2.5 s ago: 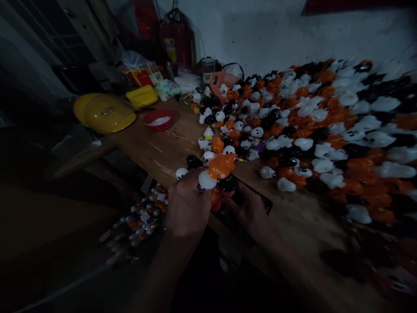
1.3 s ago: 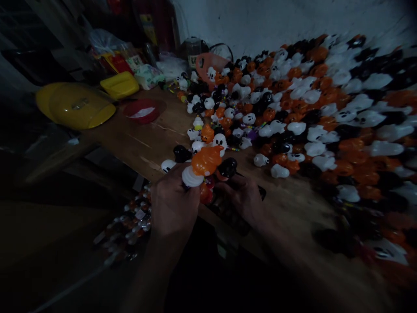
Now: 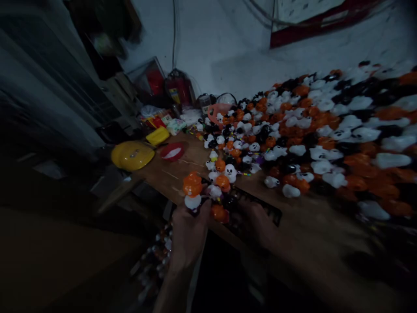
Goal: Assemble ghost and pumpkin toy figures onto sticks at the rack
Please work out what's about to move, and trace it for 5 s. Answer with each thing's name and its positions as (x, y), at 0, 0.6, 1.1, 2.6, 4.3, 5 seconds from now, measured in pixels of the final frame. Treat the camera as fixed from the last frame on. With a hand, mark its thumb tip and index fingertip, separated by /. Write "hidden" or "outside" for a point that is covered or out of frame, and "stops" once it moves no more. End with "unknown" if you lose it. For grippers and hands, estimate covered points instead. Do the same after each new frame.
orange pumpkin stick toy with white collar: (192, 188) (274, 189) (244, 187) hidden hidden hidden
black figure stick toy with red collar: hidden hidden hidden hidden (260, 187) (254, 202)
left hand: (210, 198)/(207, 189) (232, 238)/(226, 202) (229, 200)/(228, 194) (224, 191)/(229, 186) stops
right hand: (239, 214)/(232, 214) (262, 218)/(254, 220) (257, 186)/(256, 185) (245, 173)/(240, 171) (259, 205)/(255, 208) (263, 209)/(264, 211)

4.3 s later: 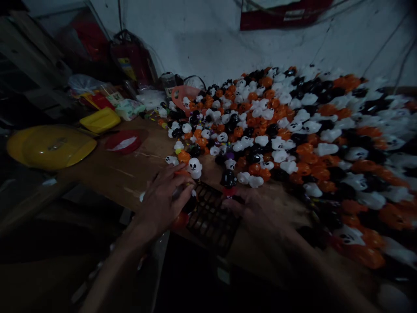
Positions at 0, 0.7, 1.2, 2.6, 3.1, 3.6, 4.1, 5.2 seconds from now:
black figure stick toy with red collar: (228, 181) (221, 199) (222, 191) (201, 193) (201, 191) (187, 201) stops
left hand: (190, 187)/(194, 185) (190, 189)/(194, 186) (191, 189)/(195, 186) (189, 189)/(195, 185) (207, 198)/(205, 179) (154, 154)/(155, 157) (181, 139)/(181, 143) (182, 144)/(182, 143)
right hand: (227, 200)/(223, 204) (232, 204)/(232, 207) (226, 204)/(225, 201) (204, 201)/(201, 202) (205, 203)/(195, 197) (217, 154)/(213, 159) (181, 145)/(185, 143) (223, 167)/(227, 169)

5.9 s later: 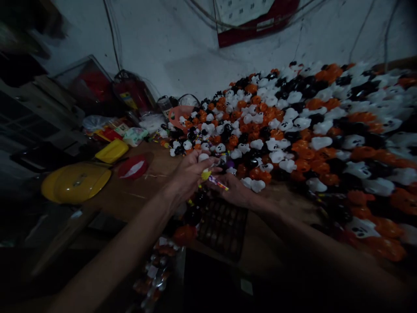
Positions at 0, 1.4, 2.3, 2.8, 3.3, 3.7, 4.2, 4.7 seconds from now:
white ghost stick toy with yellow collar: (205, 167) (228, 174) (224, 172) (216, 180) (211, 186) (216, 183) (217, 182) (219, 181)
right hand: (210, 191)/(208, 191) (232, 192)/(230, 197) (220, 190)/(219, 191) (219, 195)/(216, 194) (218, 199)/(213, 197) stops

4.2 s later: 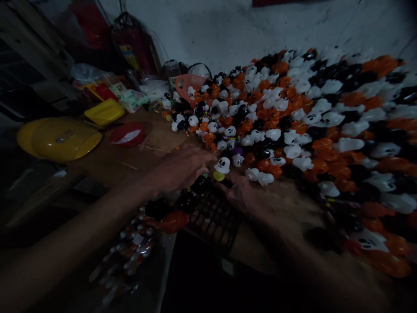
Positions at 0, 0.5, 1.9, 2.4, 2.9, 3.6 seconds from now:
white ghost stick toy with yellow collar: (222, 167) (224, 166) (212, 169) (227, 156) (212, 166) (214, 168)
black figure stick toy with green collar: (201, 184) (201, 184) hidden (207, 164) (206, 170) hidden
left hand: (207, 169)/(217, 166) (205, 170)/(219, 158) (204, 166)/(214, 151) (199, 150)/(198, 134) (201, 161)/(207, 145) (202, 162)/(210, 149)
right hand: (218, 184)/(215, 183) (218, 183)/(216, 184) (212, 185)/(209, 180) (218, 174)/(215, 173) (212, 182)/(208, 179) (211, 184)/(206, 180)

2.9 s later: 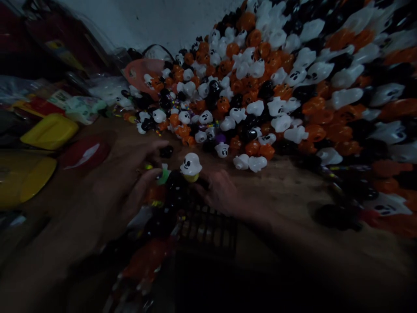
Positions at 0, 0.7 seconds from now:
left hand: (160, 170)/(167, 144) (166, 170)/(175, 149)

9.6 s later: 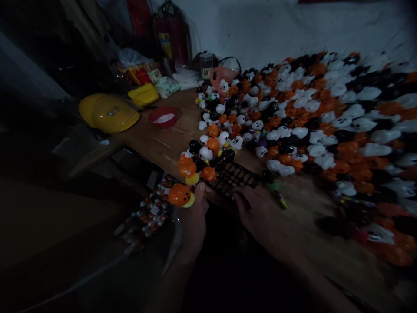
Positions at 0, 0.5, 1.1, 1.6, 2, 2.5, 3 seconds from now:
orange hatted pumpkin stick toy with yellow collar: (188, 170) (183, 177) (196, 177) (191, 176) (202, 192) (231, 197) (234, 195)
round orange pumpkin stick toy with yellow collar: (180, 196) (177, 202) (195, 195) (188, 196) (194, 214) (211, 219) (220, 209)
left hand: (203, 184)/(203, 186) (196, 192)/(195, 201) (204, 188)/(209, 193) (200, 188)/(207, 190) (208, 208)/(211, 213) (230, 220)/(230, 218) (234, 214)/(231, 208)
right hand: (238, 197)/(234, 195) (201, 185)/(216, 167) (211, 173)/(216, 166) (229, 187)/(227, 185) (231, 187)/(224, 179) (226, 218)/(222, 221) (229, 214)/(225, 211)

